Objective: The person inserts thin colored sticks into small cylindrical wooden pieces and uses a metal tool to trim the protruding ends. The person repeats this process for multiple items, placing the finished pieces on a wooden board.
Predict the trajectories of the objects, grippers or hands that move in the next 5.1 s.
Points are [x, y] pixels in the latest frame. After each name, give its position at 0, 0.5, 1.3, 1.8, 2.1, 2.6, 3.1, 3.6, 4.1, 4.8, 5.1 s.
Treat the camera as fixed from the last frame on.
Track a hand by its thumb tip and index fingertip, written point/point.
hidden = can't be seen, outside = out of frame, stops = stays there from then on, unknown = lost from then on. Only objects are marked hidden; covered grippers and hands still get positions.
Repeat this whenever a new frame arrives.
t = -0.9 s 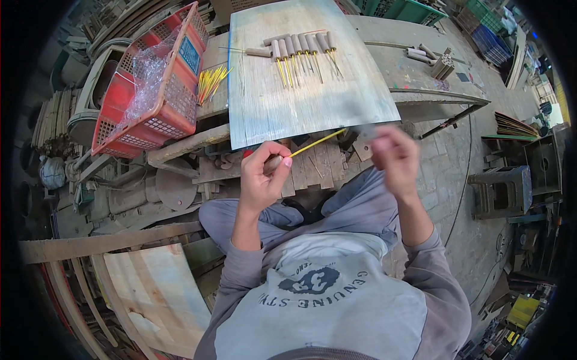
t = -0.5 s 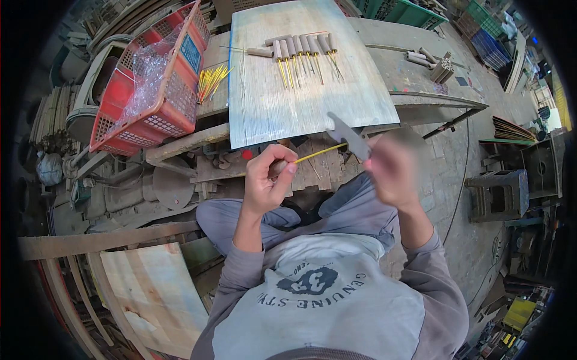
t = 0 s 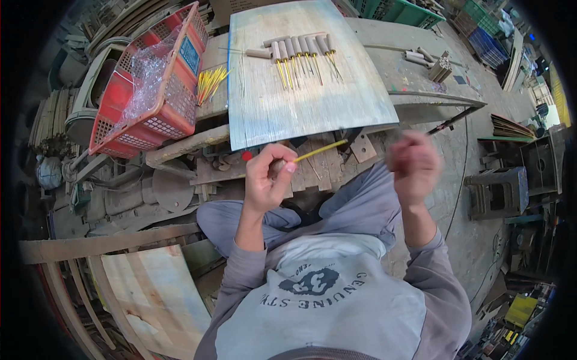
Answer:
small wooden cylinder: [279, 166] [278, 170] [284, 166] [285, 159] [299, 161] [290, 164] [295, 136] [340, 43] [333, 44] stops
thin yellow stick: [320, 150] [322, 158] [327, 151] [321, 124] [352, 148] [327, 164] [352, 122] [354, 58] [345, 65] [339, 66] [339, 66]
flat metal trimming blade: [398, 149] [472, 148] [441, 100] [381, 68] stops
left hand: [292, 162]/[290, 159] [292, 168]/[290, 166] [298, 162]/[297, 159] [300, 158]/[292, 134] [314, 165]/[305, 137] [306, 168]/[301, 143] [275, 149]/[264, 127] [233, 168]/[223, 151] [233, 180]/[228, 167] [227, 188]/[223, 176] [215, 204]/[212, 193]
right hand: [407, 148]/[400, 144] [453, 166]/[438, 158] [445, 107]/[429, 111] [385, 71]/[390, 62] [364, 155]/[365, 127] [354, 173]/[356, 157] [385, 114]/[387, 110] [361, 65]/[361, 68] [355, 78]/[354, 75] [237, 77]/[233, 75] [234, 75]/[230, 77]

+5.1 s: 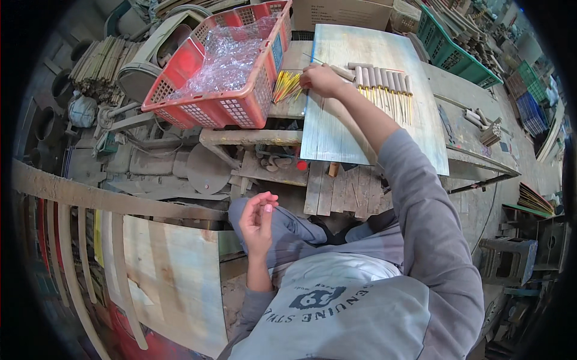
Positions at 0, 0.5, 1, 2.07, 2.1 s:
thin yellow stick with red tip: hidden [329, 76] [458, 113] [494, 125] [494, 125]
left hand: [269, 205]/[268, 193] [281, 195]/[283, 185] [320, 198]/[325, 188] [355, 218]/[359, 207] [356, 217]/[360, 207]
right hand: [310, 85]/[306, 86] [332, 74]/[330, 70] [459, 118]/[453, 113] [488, 132]/[490, 130] [488, 133]/[490, 130]

